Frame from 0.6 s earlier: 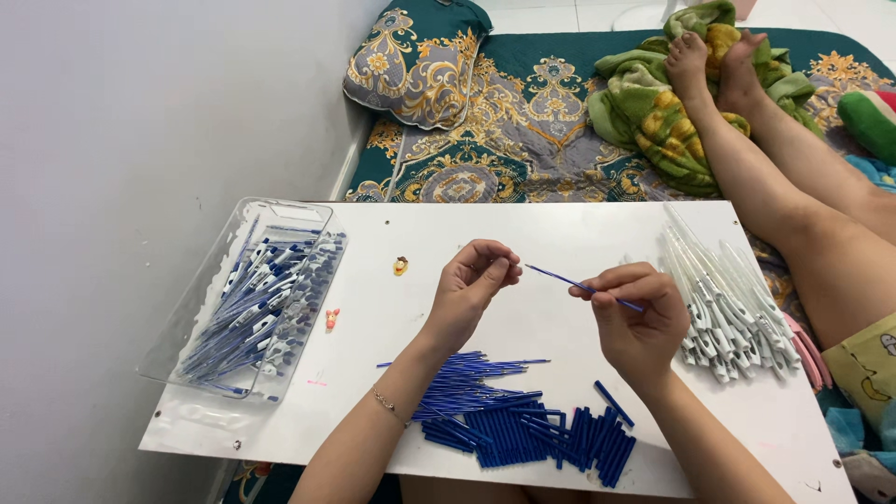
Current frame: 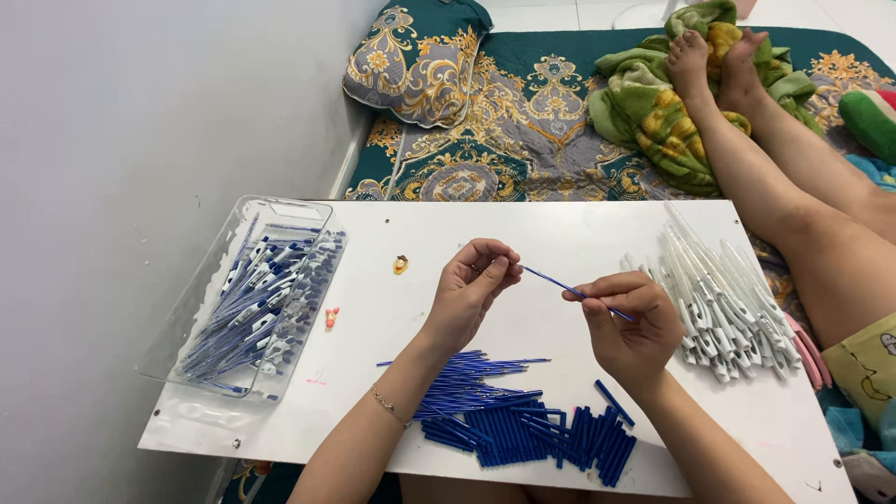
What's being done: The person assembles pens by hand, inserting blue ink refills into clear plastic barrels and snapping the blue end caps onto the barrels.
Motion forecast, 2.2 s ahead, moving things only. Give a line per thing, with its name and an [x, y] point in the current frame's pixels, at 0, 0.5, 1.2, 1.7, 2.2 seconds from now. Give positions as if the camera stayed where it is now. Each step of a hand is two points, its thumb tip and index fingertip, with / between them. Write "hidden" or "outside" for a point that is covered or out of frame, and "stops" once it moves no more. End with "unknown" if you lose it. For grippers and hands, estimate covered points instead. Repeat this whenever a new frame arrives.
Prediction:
blue ink refill: [577, 293] [575, 293] [514, 282] [524, 293] [526, 296]
left hand: [503, 260]/[509, 253] [503, 260]/[508, 253] [524, 283]/[531, 276] [534, 295]/[539, 291] [535, 298]/[543, 294]
right hand: [583, 299]/[602, 309] [582, 298]/[602, 308] [610, 275]/[627, 271] [627, 285]/[645, 284] [633, 264]/[654, 255]

